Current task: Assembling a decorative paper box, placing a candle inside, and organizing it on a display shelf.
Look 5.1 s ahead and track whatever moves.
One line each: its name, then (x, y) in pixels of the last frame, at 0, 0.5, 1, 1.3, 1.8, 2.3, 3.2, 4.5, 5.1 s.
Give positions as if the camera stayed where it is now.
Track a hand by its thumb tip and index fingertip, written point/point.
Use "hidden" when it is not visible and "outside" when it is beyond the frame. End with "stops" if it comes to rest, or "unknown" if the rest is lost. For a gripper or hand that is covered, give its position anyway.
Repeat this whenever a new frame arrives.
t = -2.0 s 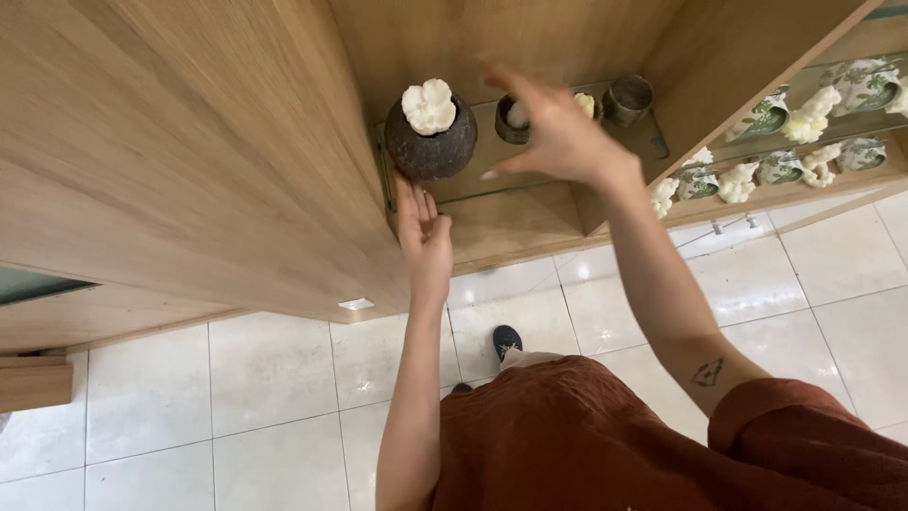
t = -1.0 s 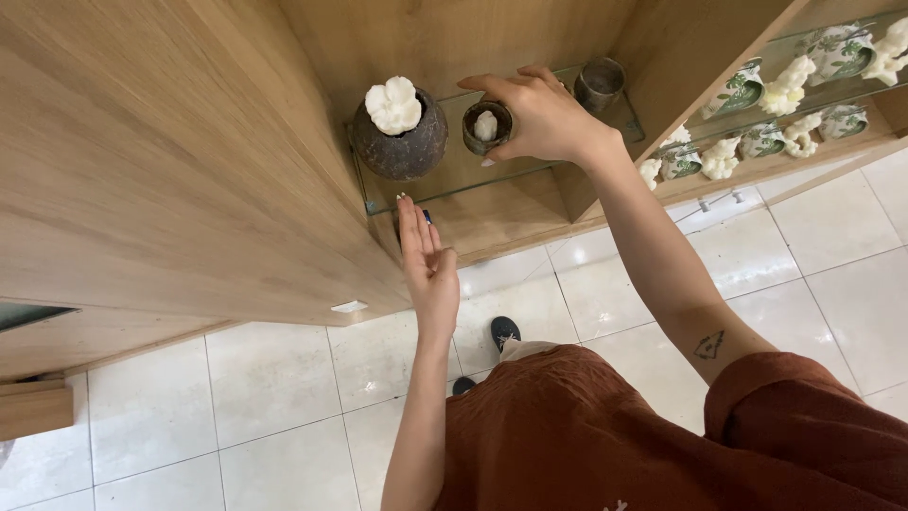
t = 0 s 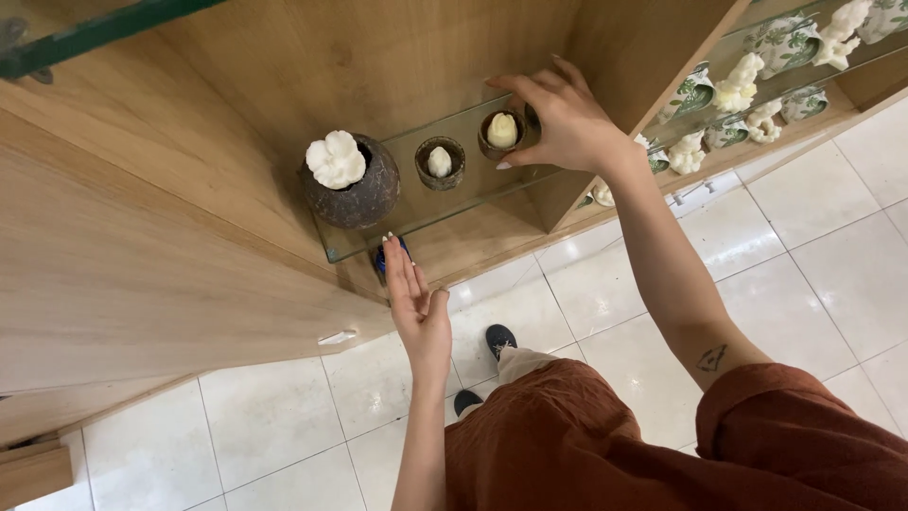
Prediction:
small empty dark cup: (544, 106) (544, 106) (544, 106) (547, 113) (553, 121) (551, 120) hidden hidden (549, 127)
left hand: (441, 293)/(387, 238) (440, 291)/(386, 236) (451, 296)/(404, 242) (456, 301)/(411, 246) (460, 309)/(417, 252) (465, 315)/(422, 258) (466, 320)/(427, 266) (452, 310)/(412, 259) (454, 360)/(421, 309)
right hand: (508, 171)/(492, 82) (511, 179)/(490, 91) (570, 148)/(528, 80) (576, 137)/(533, 94) (581, 144)/(537, 101) (581, 139)/(533, 102) (506, 170)/(477, 100) (503, 179)/(480, 104) (645, 242)/(661, 212)

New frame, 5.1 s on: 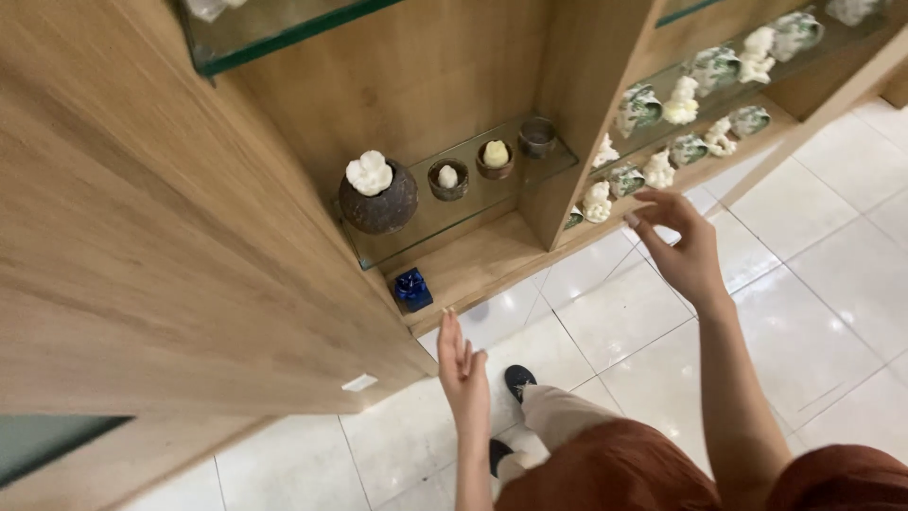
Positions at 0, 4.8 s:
right hand: (630, 218)/(638, 191) outside

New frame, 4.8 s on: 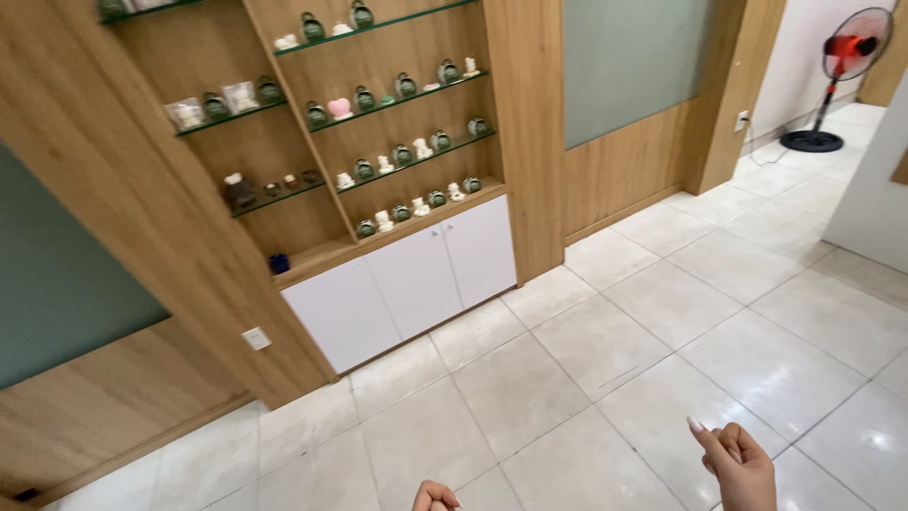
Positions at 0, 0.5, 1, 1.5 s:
right hand: (695, 423)/(739, 456) (720, 289)/(746, 306) (686, 233)/(714, 239) (776, 184)/(802, 187)

